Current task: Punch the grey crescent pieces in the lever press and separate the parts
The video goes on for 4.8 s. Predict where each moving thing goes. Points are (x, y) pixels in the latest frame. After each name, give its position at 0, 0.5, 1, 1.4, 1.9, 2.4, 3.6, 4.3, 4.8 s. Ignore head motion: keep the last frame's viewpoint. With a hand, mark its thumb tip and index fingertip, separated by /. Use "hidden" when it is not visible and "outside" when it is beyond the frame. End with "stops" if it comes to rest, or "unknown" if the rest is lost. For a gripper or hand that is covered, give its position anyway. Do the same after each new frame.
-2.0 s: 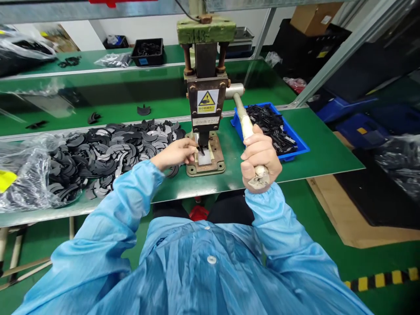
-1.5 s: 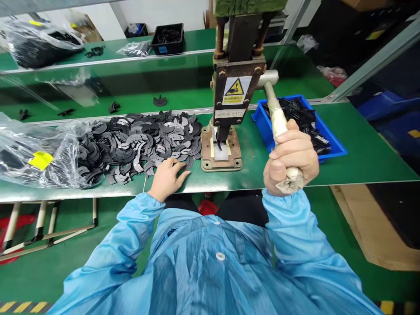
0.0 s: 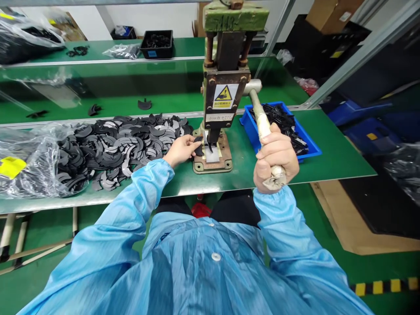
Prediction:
tape-wrapped press lever: (263, 125) (263, 125) (262, 123) (261, 122) (353, 40) stops
grey crescent piece: (211, 147) (211, 147) (211, 147) (211, 147) (198, 161) (206, 183) (204, 182) (177, 105) (177, 105)
grey crescent piece: (198, 145) (202, 143) (202, 144) (203, 145) (186, 162) (194, 181) (203, 174) hidden hidden
black plastic clip: hidden hidden hidden (209, 143) (197, 162) (207, 181) (215, 179) hidden hidden
left hand: (203, 142)/(196, 144) (206, 142)/(199, 142) (209, 143)/(199, 143) (207, 142)/(199, 145) (193, 158)/(184, 163) (204, 178)/(191, 180) (206, 176)/(199, 175) (176, 103)/(173, 102) (193, 168)/(190, 179)
right hand: (258, 163)/(262, 163) (259, 162)/(263, 164) (260, 162)/(264, 164) (259, 160)/(265, 161) (228, 147)/(233, 132) (200, 183)/(204, 179) (210, 182)/(208, 178) (243, 159)/(242, 155) (242, 165)/(236, 163)

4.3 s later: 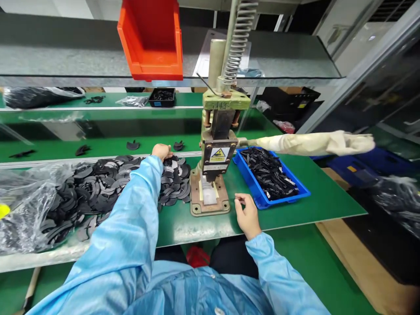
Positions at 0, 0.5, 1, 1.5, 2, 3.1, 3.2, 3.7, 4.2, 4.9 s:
tape-wrapped press lever: (308, 144) (308, 144) (308, 144) (308, 144) (308, 144) (308, 144) (308, 144) (295, 148) (257, 183) (252, 180)
black plastic clip: hidden hidden (299, 189) (294, 187) (250, 233) (213, 259) (221, 246) (207, 194) stops
left hand: (175, 147)/(172, 147) (188, 213)/(185, 225) (192, 226)/(187, 235) (192, 226)/(186, 234) (196, 230)/(195, 224) (208, 249)/(203, 241) (205, 241)/(204, 226) (201, 187)/(201, 186) (203, 190)/(206, 189) (182, 202)/(185, 191)
right hand: (237, 201)/(236, 197) (237, 210)/(230, 205) (290, 183)/(295, 179) (285, 183)/(292, 178) (239, 221)/(240, 207) (215, 241)/(205, 236) (229, 229)/(221, 233) (370, 147)/(284, 114) (257, 219)/(261, 220) (255, 220)/(251, 213)

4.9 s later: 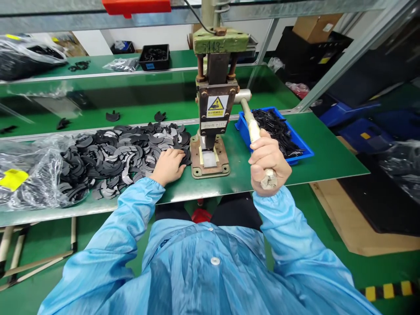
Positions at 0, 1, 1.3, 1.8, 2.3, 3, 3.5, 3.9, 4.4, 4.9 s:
grey crescent piece: hidden (186, 152) (200, 155) (202, 155) (203, 154) (204, 155) (204, 154) (206, 152) stops
left hand: (184, 166)/(187, 157) (185, 152)/(185, 149) (202, 149)/(197, 151) (207, 149)/(201, 147) (211, 150)/(206, 146) (204, 144)/(199, 149) (209, 150)/(204, 149) (208, 150)/(203, 149) (177, 153)/(176, 148) (183, 155)/(190, 151)

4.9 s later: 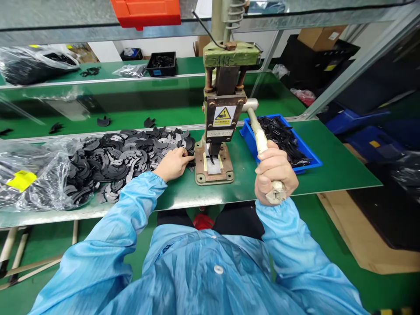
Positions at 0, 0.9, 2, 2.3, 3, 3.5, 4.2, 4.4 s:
tape-wrapped press lever: (261, 141) (261, 141) (261, 141) (260, 140) (329, 63) (329, 80) stops
grey crescent piece: (212, 159) (212, 159) (212, 159) (212, 159) (207, 162) (209, 190) (206, 182) (206, 182)
grey crescent piece: (190, 155) (199, 152) (204, 153) (203, 154) (200, 162) (197, 187) (203, 181) (203, 182)
left hand: (187, 161)/(194, 157) (203, 155)/(197, 155) (208, 156)/(199, 156) (209, 156)/(199, 156) (206, 159)/(197, 162) (207, 185)/(195, 186) (204, 186)/(196, 189) (205, 185)/(195, 194)
right hand: (257, 177)/(260, 181) (258, 178)/(260, 179) (261, 179)/(262, 181) (262, 179)/(262, 181) (298, 121)/(351, 63) (202, 189)/(206, 184) (208, 190)/(209, 189) (209, 191)/(208, 188)

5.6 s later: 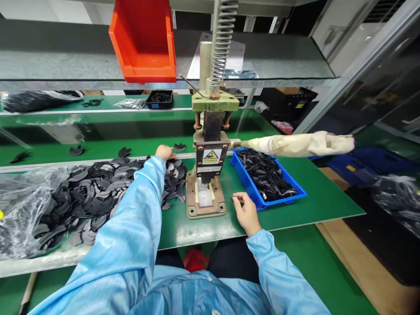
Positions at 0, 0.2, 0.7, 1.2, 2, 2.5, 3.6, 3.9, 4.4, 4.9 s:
tape-wrapped press lever: (295, 144) (295, 144) (295, 144) (295, 144) (295, 144) (295, 144) (242, 183) (240, 180) stops
grey crescent piece: hidden hidden hidden hidden hidden hidden hidden hidden (146, 217) (155, 232)
black plastic clip: hidden hidden hidden (277, 191) (203, 232) (199, 244) (201, 188) stops
left hand: (178, 141)/(175, 141) (169, 151)/(168, 151) (154, 227)/(152, 224) (165, 228)/(163, 224) (183, 243)/(182, 230) (191, 254)/(194, 248) (196, 190)/(201, 188) (185, 230)/(188, 222) (140, 222)/(153, 214) (154, 229)/(156, 226)
right hand: (234, 197)/(234, 197) (234, 198)/(232, 197) (240, 209)/(239, 206) (274, 190)/(280, 188) (210, 237)/(206, 229) (200, 247)/(198, 232) (243, 221)/(250, 223) (240, 217)/(246, 218) stops

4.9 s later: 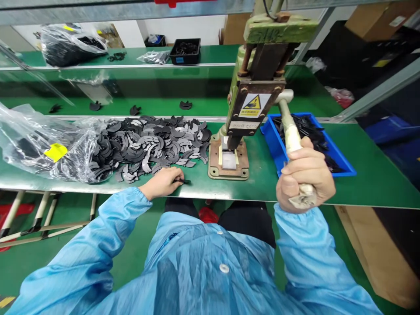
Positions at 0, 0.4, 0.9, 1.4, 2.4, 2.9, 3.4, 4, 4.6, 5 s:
grey crescent piece: (184, 181) (195, 164) (201, 162) (213, 153) (227, 155) stops
grey crescent piece: hidden hidden hidden hidden hidden hidden hidden (157, 172) (162, 166) (189, 163)
left hand: (181, 182)/(182, 180) (192, 169)/(194, 165) (198, 167)/(200, 166) (212, 154)/(207, 156) (231, 151)/(225, 150) (231, 155)/(227, 153) (198, 163)/(200, 157) (164, 173)/(159, 165) (167, 166)/(167, 166) (189, 164)/(190, 162)

